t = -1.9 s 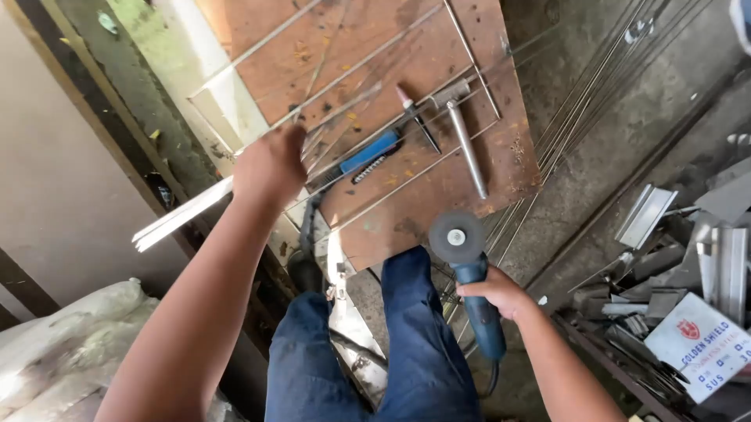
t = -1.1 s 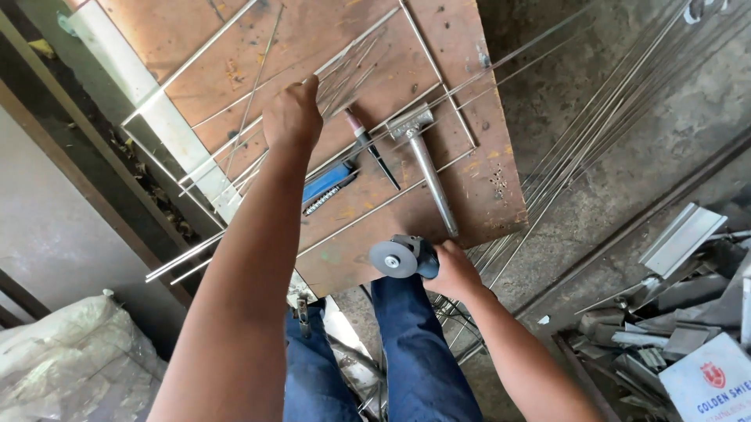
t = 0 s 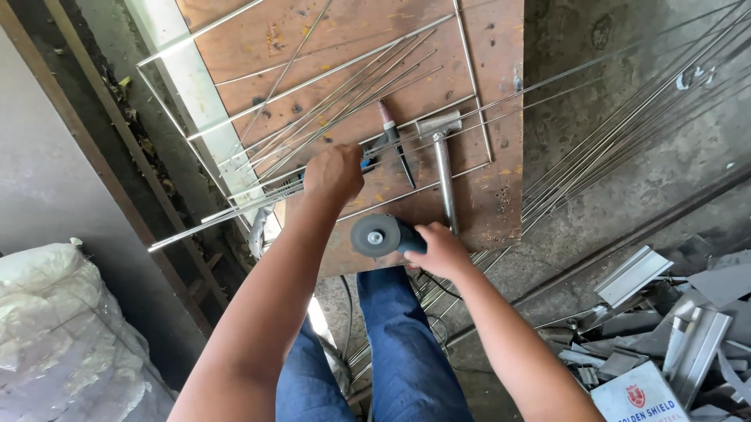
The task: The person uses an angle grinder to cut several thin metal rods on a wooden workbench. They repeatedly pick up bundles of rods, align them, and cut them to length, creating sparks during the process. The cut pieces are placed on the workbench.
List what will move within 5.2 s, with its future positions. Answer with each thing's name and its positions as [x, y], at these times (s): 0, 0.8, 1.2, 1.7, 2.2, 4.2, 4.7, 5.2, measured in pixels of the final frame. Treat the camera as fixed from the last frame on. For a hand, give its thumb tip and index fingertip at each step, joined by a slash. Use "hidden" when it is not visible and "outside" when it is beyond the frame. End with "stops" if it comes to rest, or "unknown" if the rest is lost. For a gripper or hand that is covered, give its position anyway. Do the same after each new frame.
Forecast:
bundle of long thin metal rods: [375, 152] [411, 159] [415, 197] [438, 218] [445, 244] [256, 260] [135, 333] [124, 339]
single shorter metal rod: [293, 188] [289, 221] [303, 254] [316, 272] hidden hidden outside outside
left hand: [350, 167]/[354, 171] [361, 187]/[363, 187] [373, 226]/[377, 223] [398, 247]/[406, 245] [392, 280]/[403, 271] outside outside outside
right hand: [406, 256]/[416, 231] [460, 133]/[461, 137] [475, 154]/[478, 157] [504, 182]/[512, 180] [511, 197]/[524, 199] [291, 244]/[291, 243] [288, 242]/[289, 242] [280, 243]/[281, 248]

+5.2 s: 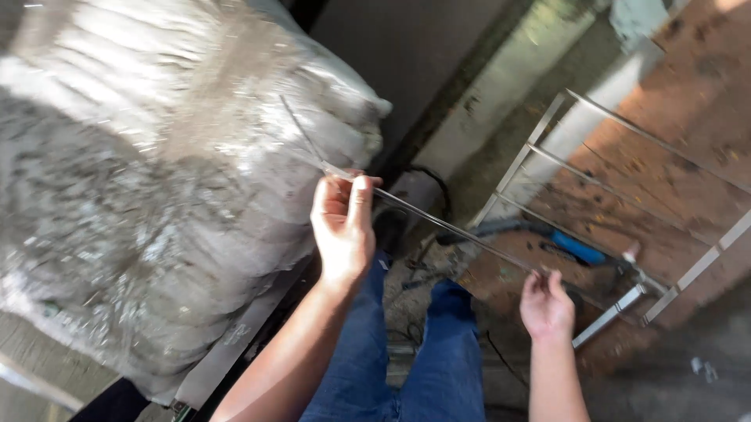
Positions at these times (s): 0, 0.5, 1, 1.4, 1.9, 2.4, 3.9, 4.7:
bundle of long thin metal rods: [499, 254] [502, 258] [493, 253] [462, 241] [446, 237] [443, 233] [448, 225] [448, 222]
single shorter metal rod: [323, 164] [370, 203] [348, 203] [358, 206] [349, 212] [350, 203] [359, 191] [376, 188]
left hand: [365, 176]/[364, 173] [393, 196]/[393, 196] [382, 195]/[380, 190] [386, 200]/[382, 191] [378, 200]/[378, 192] [379, 198]/[378, 190] [387, 187]/[386, 178] [401, 188]/[401, 185]
right hand: [557, 273]/[552, 275] [550, 277]/[546, 276] [553, 277]/[550, 277] [477, 247]/[475, 236] [464, 241]/[467, 242] [464, 240]/[465, 242] [469, 232]/[469, 231] [465, 230]/[467, 230]

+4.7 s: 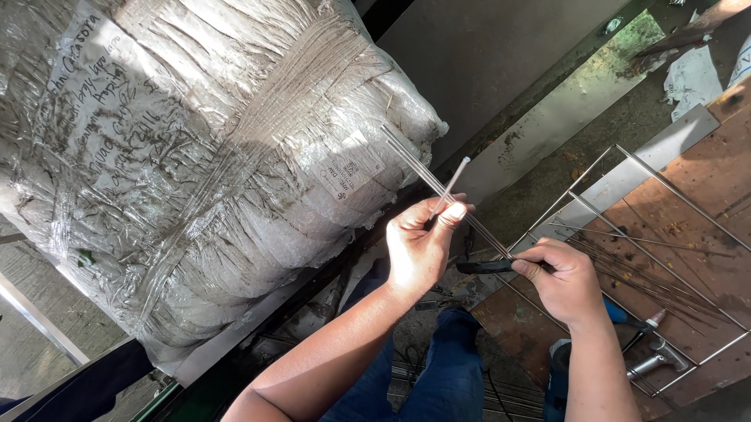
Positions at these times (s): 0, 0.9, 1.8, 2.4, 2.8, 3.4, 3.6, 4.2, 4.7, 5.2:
bundle of long thin metal rods: [501, 250] [503, 251] [504, 250] [500, 251] [501, 252] [525, 270] [543, 281] [555, 294] [521, 283] [536, 291]
single shorter metal rod: [441, 203] [424, 197] [428, 196] [424, 199] [425, 196] [412, 191] [405, 186] [404, 196] [479, 206] [449, 208]
left hand: [467, 208]/[466, 204] [455, 200]/[456, 195] [458, 200]/[458, 195] [455, 199]/[456, 194] [454, 200]/[454, 194] [444, 192]/[448, 188] [441, 188]/[446, 187] [439, 191]/[432, 179] [537, 250]/[544, 251] [487, 257]/[497, 266]
right hand: [511, 261]/[513, 261] [512, 260]/[512, 261] [513, 261]/[511, 261] [511, 261]/[508, 263] [512, 261]/[507, 265] [544, 289]/[532, 292] [552, 294]/[543, 301] [555, 300]/[546, 307] [548, 303]/[539, 307] [551, 302]/[544, 298]

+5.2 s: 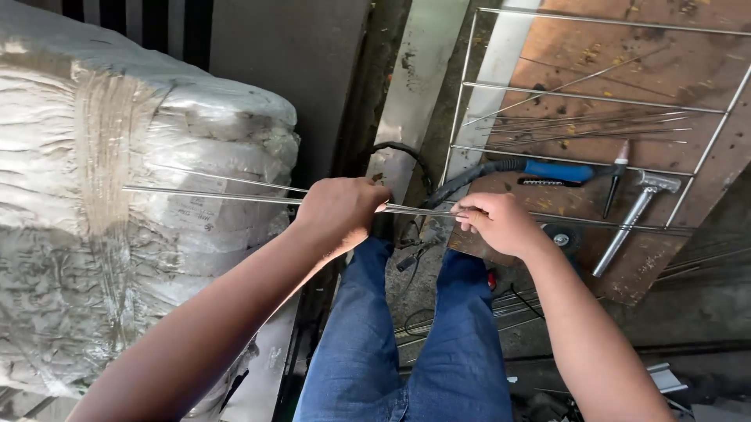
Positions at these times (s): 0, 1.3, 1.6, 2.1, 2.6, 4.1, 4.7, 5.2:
bundle of long thin metal rods: [434, 212] [417, 210] [414, 207] [411, 213] [412, 213] [404, 218] stops
left hand: [361, 210]/[376, 213] [288, 203]/[302, 218] [289, 177]/[276, 203] [263, 193]/[269, 217] [265, 196]/[273, 216] [213, 201]/[220, 192] [221, 196]/[226, 186] [220, 194]/[226, 185]

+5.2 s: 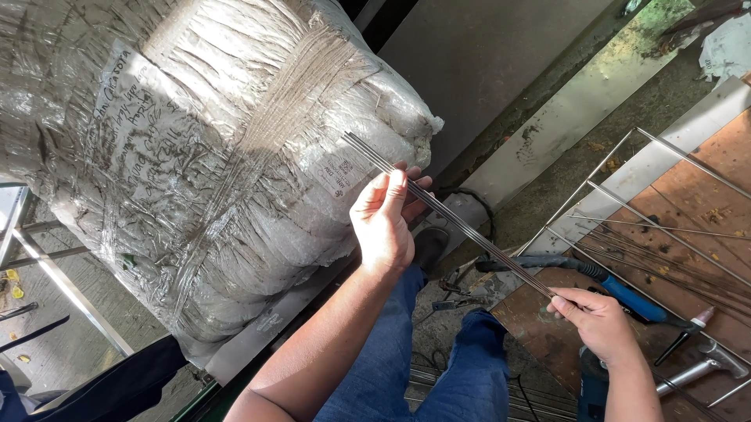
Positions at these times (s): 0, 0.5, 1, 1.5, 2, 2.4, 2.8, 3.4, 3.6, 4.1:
bundle of long thin metal rods: [521, 273] [520, 273] [520, 273] [518, 271] [507, 258] [505, 256] stops
left hand: [400, 173]/[404, 168] [399, 174]/[403, 167] [399, 174]/[404, 166] [397, 174]/[403, 170] [401, 173]/[405, 166] [403, 171]/[408, 164] [407, 169]/[406, 156] stops
right hand: [556, 303]/[550, 290] [554, 303]/[548, 292] [552, 303]/[546, 293] [550, 301]/[543, 289] [525, 267]/[522, 265] [525, 269]/[519, 265] [526, 263]/[522, 264] stops

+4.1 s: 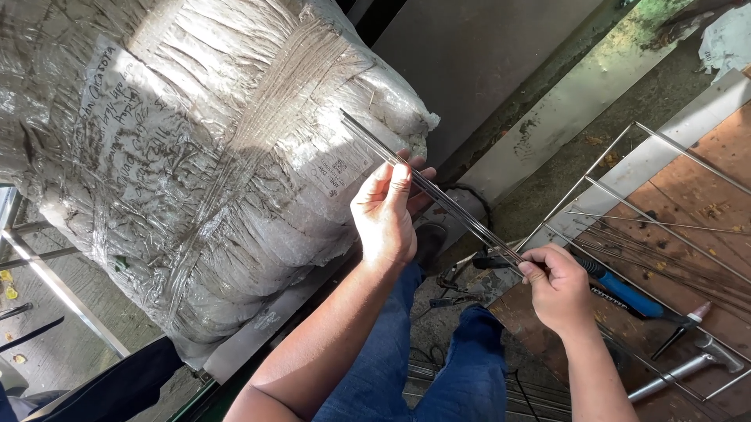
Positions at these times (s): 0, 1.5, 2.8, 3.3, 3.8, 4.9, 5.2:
bundle of long thin metal rods: [505, 251] [539, 292] [537, 277] [531, 271] stops
single shorter metal rod: hidden [540, 202] [545, 189] [555, 188] [542, 186] [514, 213] [524, 203]
left hand: [405, 166]/[403, 151] [679, 284]/[689, 299] [397, 172]/[387, 147] [364, 156]/[369, 160] [364, 157]/[375, 156] [371, 156]/[377, 164] [377, 155]/[381, 156]
right hand: [525, 260]/[522, 261] [557, 284]/[556, 278] [568, 297]/[566, 291] [578, 295]/[573, 295] [578, 293]/[575, 293] [576, 301]/[570, 297] [576, 301]/[569, 300]

